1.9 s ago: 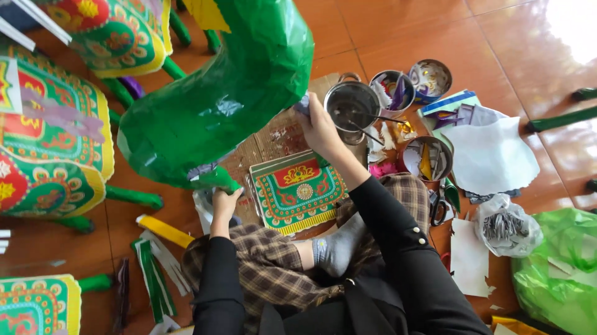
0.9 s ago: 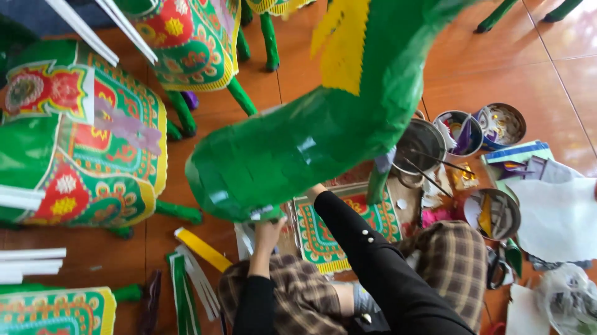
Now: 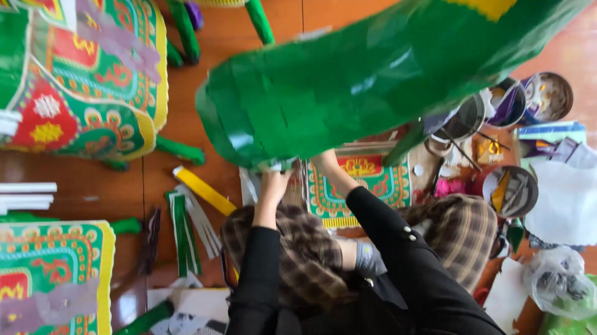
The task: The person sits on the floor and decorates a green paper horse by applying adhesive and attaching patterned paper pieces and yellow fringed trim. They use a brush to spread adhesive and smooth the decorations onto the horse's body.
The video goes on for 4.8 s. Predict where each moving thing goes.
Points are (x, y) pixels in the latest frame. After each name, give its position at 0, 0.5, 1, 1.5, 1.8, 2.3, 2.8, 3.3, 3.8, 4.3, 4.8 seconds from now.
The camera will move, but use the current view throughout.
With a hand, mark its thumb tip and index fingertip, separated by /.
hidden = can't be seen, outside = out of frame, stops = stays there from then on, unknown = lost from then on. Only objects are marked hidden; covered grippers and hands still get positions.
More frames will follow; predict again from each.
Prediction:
green paper horse with yellow mane: (364, 79) (335, 83) (303, 66) (305, 62) (314, 62) (317, 60) (318, 62) (325, 61) (356, 52) (344, 55) (326, 60)
glue brush with white tip: (461, 150) (461, 150) (461, 150) (441, 151) (521, 133) outside outside (577, 101) (270, 184) (384, 158) (292, 174)
left hand: (294, 169)/(285, 162) (275, 181)/(266, 175) (280, 185)/(271, 176) (290, 175)/(264, 159) (296, 166)/(274, 157) (288, 165)/(273, 155) stops
right hand: (303, 156)/(303, 155) (360, 191)/(362, 192) (444, 164)/(442, 156) (435, 168)/(426, 164) (486, 169)/(485, 159) outside (583, 163)/(587, 131) (511, 170)/(511, 160) (309, 197)/(306, 191) (392, 188)/(386, 178) (327, 187)/(317, 185)

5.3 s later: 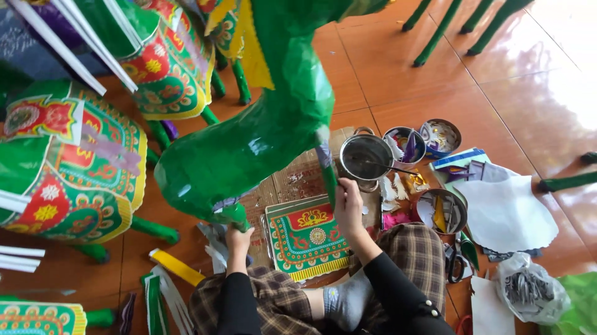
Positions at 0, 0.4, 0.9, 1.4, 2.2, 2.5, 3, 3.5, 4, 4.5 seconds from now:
glue brush with white tip: (331, 163) (341, 151) (377, 166) (356, 177) (358, 203) (331, 226) (347, 250) (335, 228) (323, 211) (380, 222)
left hand: (255, 227)/(240, 222) (256, 228)/(240, 223) (258, 229)/(240, 225) (250, 238)/(233, 232) (315, 258)/(298, 227) (316, 260)/(296, 227) (315, 261)/(296, 228) (316, 262)/(297, 229) (313, 262)/(297, 229) (233, 235)/(220, 237)
right hand: (341, 186)/(339, 181) (352, 180)/(351, 174) (384, 179)/(383, 177) (370, 194)/(368, 192) (384, 217)/(375, 212) (352, 235)/(341, 230) (366, 262)/(361, 263) (354, 238)/(348, 237) (339, 226)/(336, 225) (382, 234)/(381, 226)

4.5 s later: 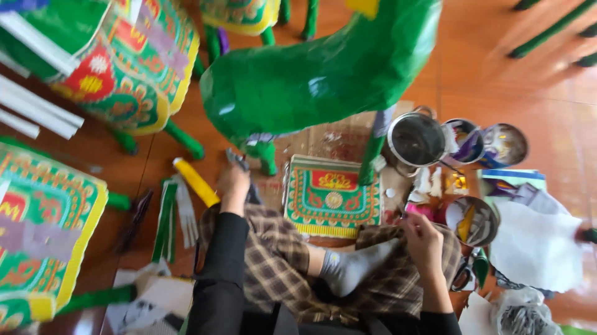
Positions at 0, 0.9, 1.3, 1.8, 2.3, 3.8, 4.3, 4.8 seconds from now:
glue brush with white tip: (403, 207) (408, 161) stops
grey paper cutout strip: (237, 162) (216, 163) (262, 189) (324, 183) (320, 200) (332, 195) (330, 197) (327, 199)
left hand: (252, 170)/(239, 168) (215, 170)/(213, 170) (275, 203)/(275, 202) (320, 208)/(323, 200) (332, 196)/(325, 196) (337, 198)/(339, 175) (334, 205)/(336, 182) (322, 237)/(331, 219)
right hand: (401, 219)/(403, 211) (345, 202)/(345, 199) (326, 214)/(325, 219) (324, 211)/(324, 201) (325, 212)/(324, 211) (341, 203)/(345, 197) (329, 227)/(326, 224) (338, 208)/(332, 192)

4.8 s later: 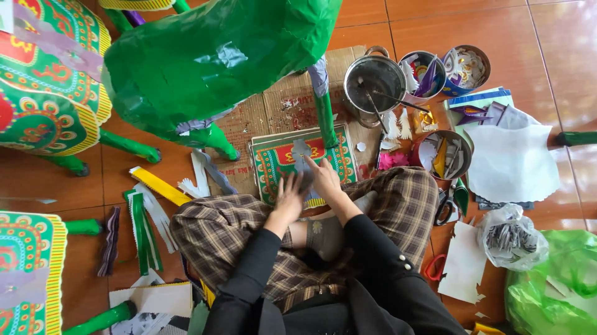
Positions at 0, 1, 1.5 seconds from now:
patterned saddle paper with yellow fringe: (304, 168) (304, 167) (319, 165)
left hand: (307, 204)/(312, 185) (267, 165)/(262, 168) (289, 168)/(281, 163)
right hand: (316, 172)/(305, 158) (308, 184)/(308, 184) (292, 187)/(290, 184)

